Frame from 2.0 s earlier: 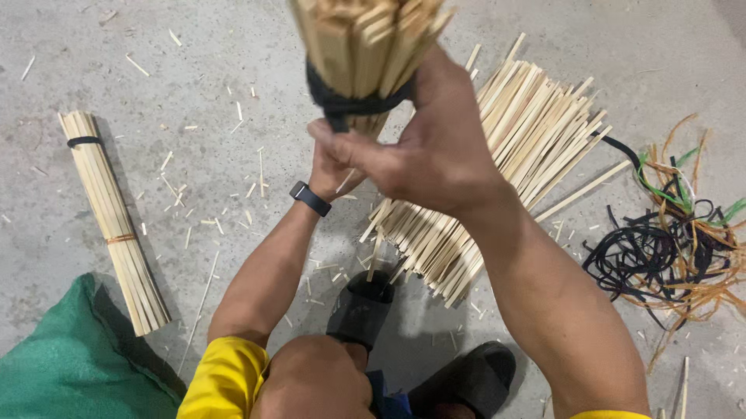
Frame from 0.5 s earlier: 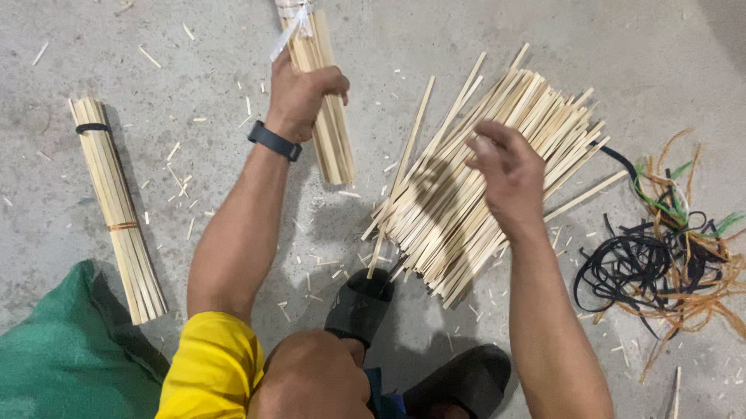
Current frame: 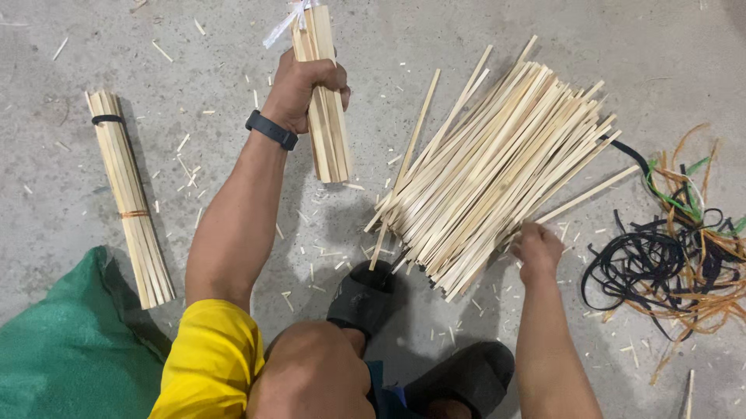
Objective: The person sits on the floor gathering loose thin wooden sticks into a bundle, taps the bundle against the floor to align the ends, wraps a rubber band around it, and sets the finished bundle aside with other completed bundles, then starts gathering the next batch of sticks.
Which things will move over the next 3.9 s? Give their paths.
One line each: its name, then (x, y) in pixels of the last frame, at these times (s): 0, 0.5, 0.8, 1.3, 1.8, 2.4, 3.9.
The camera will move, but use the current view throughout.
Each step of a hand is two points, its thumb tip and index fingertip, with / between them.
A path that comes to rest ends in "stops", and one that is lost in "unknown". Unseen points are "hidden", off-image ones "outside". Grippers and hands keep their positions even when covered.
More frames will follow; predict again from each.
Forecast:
stick bundle with black and white ties: (310, 23) (249, 91) (184, 210) (189, 221) stops
gathered bundle of wooden sticks: hidden hidden hidden hidden (535, 212) (513, 218) (507, 202)
pile of loose wooden sticks: (490, 175) (490, 175) (487, 175) (494, 174) (463, 169) stops
left hand: (334, 80)/(329, 69) (268, 154)/(243, 136) (229, 245)/(154, 230) (465, 232)/(428, 169) (488, 240)/(463, 203) (476, 232)/(454, 231) (524, 207)/(527, 173)
right hand: (524, 221)/(523, 223) (505, 234)/(509, 249) (469, 212)/(482, 234) (465, 216)/(471, 215) (501, 245)/(503, 231) (496, 236)/(488, 230) (477, 267)/(483, 226)

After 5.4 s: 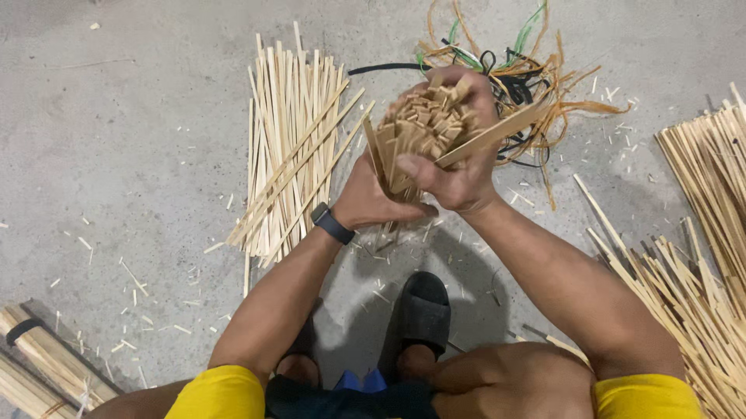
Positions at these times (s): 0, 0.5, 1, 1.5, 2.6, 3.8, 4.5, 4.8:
gathered bundle of wooden sticks: (417, 151) (436, 150) (491, 112) (473, 143) (479, 151) (497, 137) (358, 125) (354, 136)
left hand: (424, 211)/(412, 130) (436, 188)/(416, 148) (424, 223)/(423, 187) (446, 253)/(441, 213) (447, 256)/(447, 237) (426, 217)/(406, 151) (389, 192)/(382, 179) (381, 209)/(338, 205)
right hand: (399, 162)/(435, 83) (395, 175)/(408, 135) (457, 134)/(458, 101) (455, 117)/(458, 99) (480, 113)/(480, 93) (493, 105)/(492, 84) (502, 156)/(504, 161) (516, 146)/(513, 156)

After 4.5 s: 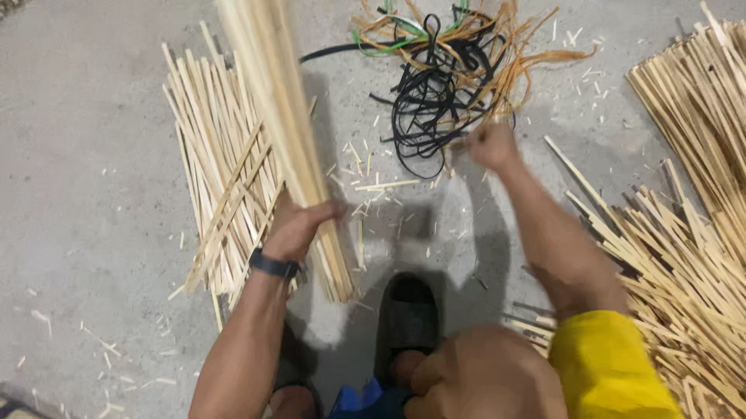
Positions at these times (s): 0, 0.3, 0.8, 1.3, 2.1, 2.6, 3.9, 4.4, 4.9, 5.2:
gathered bundle of wooden sticks: (291, 140) (296, 144) (412, 187) (407, 174) (399, 188) (437, 253) (377, 172) (378, 185) (341, 195) (339, 195)
orange tying strip: hidden (463, 139) (359, 208) (350, 191) (378, 244) (350, 247) (354, 209) (357, 220) (337, 222) (338, 215)
left hand: (341, 207)/(333, 192) (341, 220)/(298, 221) (385, 265)/(398, 233) (376, 258)/(379, 208) (362, 238)/(358, 206) (334, 289)/(366, 243) (368, 221)/(359, 216) (368, 224)/(361, 220) (339, 237)/(336, 222) (342, 223)/(339, 215)
right hand: (465, 131)/(468, 136) (478, 116)/(477, 127) (403, 229)/(393, 225) (440, 243)/(434, 237) (419, 286)/(412, 285) (401, 199)/(395, 204) (344, 218)/(360, 234) (349, 232)/(350, 224) (333, 224)/(336, 231) (343, 216)/(341, 213)

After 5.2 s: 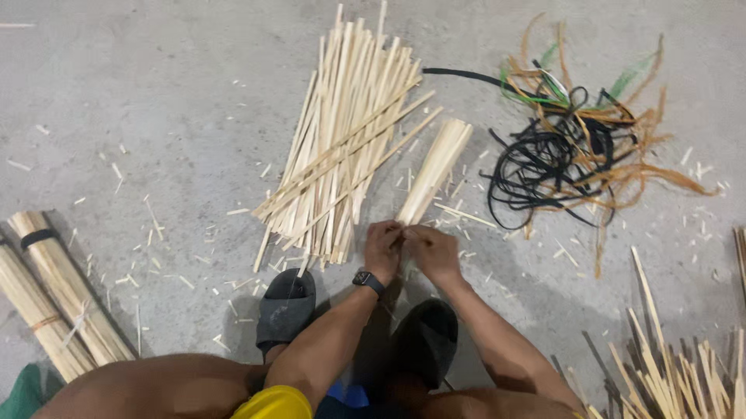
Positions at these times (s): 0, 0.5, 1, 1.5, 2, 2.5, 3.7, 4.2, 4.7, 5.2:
gathered bundle of wooden sticks: (414, 212) (410, 218) (412, 215) (414, 224) (411, 218) (413, 217) (414, 225) (412, 227) (413, 220) (415, 219)
orange tying strip: (403, 229) (407, 225) (407, 225) (410, 226) (401, 233) (404, 238) (410, 242) (410, 249) (409, 236) (406, 239)
left hand: (401, 237)/(403, 229) (407, 231)/(408, 223) (402, 241)/(406, 231) (402, 235)/(402, 232) (389, 231)/(387, 228) (385, 217)/(393, 220) (408, 247)/(410, 243) (405, 248)/(400, 246) (403, 241)/(402, 239) (396, 242)/(402, 238)
right hand: (411, 233)/(409, 229) (418, 236)/(416, 236) (416, 234)/(407, 226) (416, 232)/(416, 231) (416, 245)/(413, 237) (420, 222)/(419, 240) (423, 241)/(422, 238) (422, 257)/(417, 252) (422, 243)/(411, 233) (415, 237)/(405, 234)

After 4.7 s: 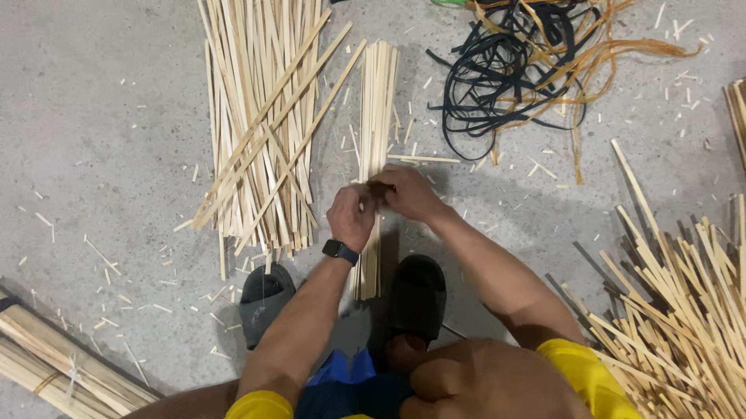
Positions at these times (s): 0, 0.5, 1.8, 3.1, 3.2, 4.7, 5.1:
gathered bundle of wooden sticks: (373, 170) (373, 169) (448, 127) (309, 140) (306, 141) (473, 230) (305, 186)
orange tying strip: (373, 189) (370, 193) (412, 188) hidden hidden hidden (222, 272)
left hand: (368, 196)/(365, 194) (360, 199)/(363, 194) (407, 242)/(389, 192) (349, 205)/(326, 108) (352, 194)/(328, 109) (426, 304)/(453, 193) (360, 192)/(338, 166)
right hand: (390, 191)/(376, 184) (380, 188)/(369, 187) (453, 67)/(449, 50) (239, 208)/(240, 136) (250, 216)/(250, 149) (428, 299)/(470, 215) (561, 94)/(568, 103)

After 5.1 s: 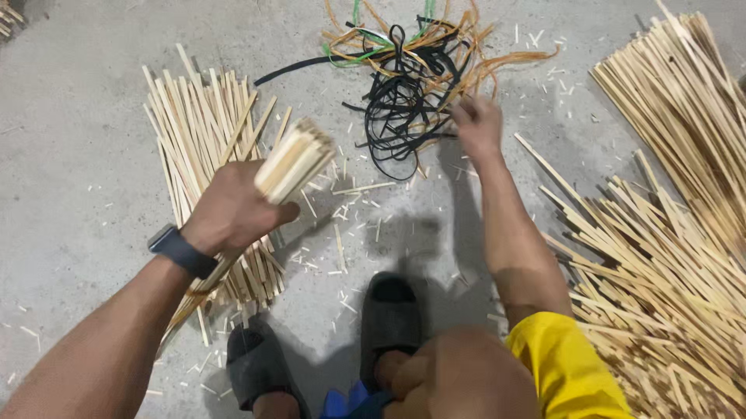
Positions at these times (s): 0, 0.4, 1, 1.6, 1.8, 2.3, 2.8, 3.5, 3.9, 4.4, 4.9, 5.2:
gathered bundle of wooden sticks: (247, 219) (252, 235) (277, 251) (268, 261) (273, 259) (298, 263) (290, 291) (287, 292) (289, 290) (257, 301) (243, 297) (219, 281)
orange tying strip: (186, 305) hidden hidden hidden hidden hidden (269, 316) (270, 313) (272, 314) (232, 313) (211, 310) (195, 301)
black tying strip: hidden hidden (501, 183) (528, 226) stops
black tying strip: hidden hidden hidden hidden (365, 161) (376, 180) (364, 202) (341, 220) (352, 228) (359, 251) (348, 242) (296, 214)
left hand: (294, 212)/(274, 198) (290, 219)/(269, 209) (313, 229)/(288, 220) (301, 241)/(281, 232) (303, 245)/(284, 237) (329, 242)/(309, 225) (336, 238)/(313, 210) (343, 234)/(290, 203) (332, 237)/(315, 211) (344, 268)/(340, 259) (328, 257)/(325, 255) (301, 220)/(283, 219)
right hand: (451, 103)/(460, 109) (443, 152)/(447, 148) (545, 157)/(537, 164) (404, 181)/(406, 173) (377, 171)/(378, 164) (389, 192)/(382, 185) (354, 240)/(354, 230) (351, 224)/(349, 214) (362, 239)/(359, 231) (352, 222)/(351, 217) (335, 195)/(327, 203) (358, 271)/(356, 271)

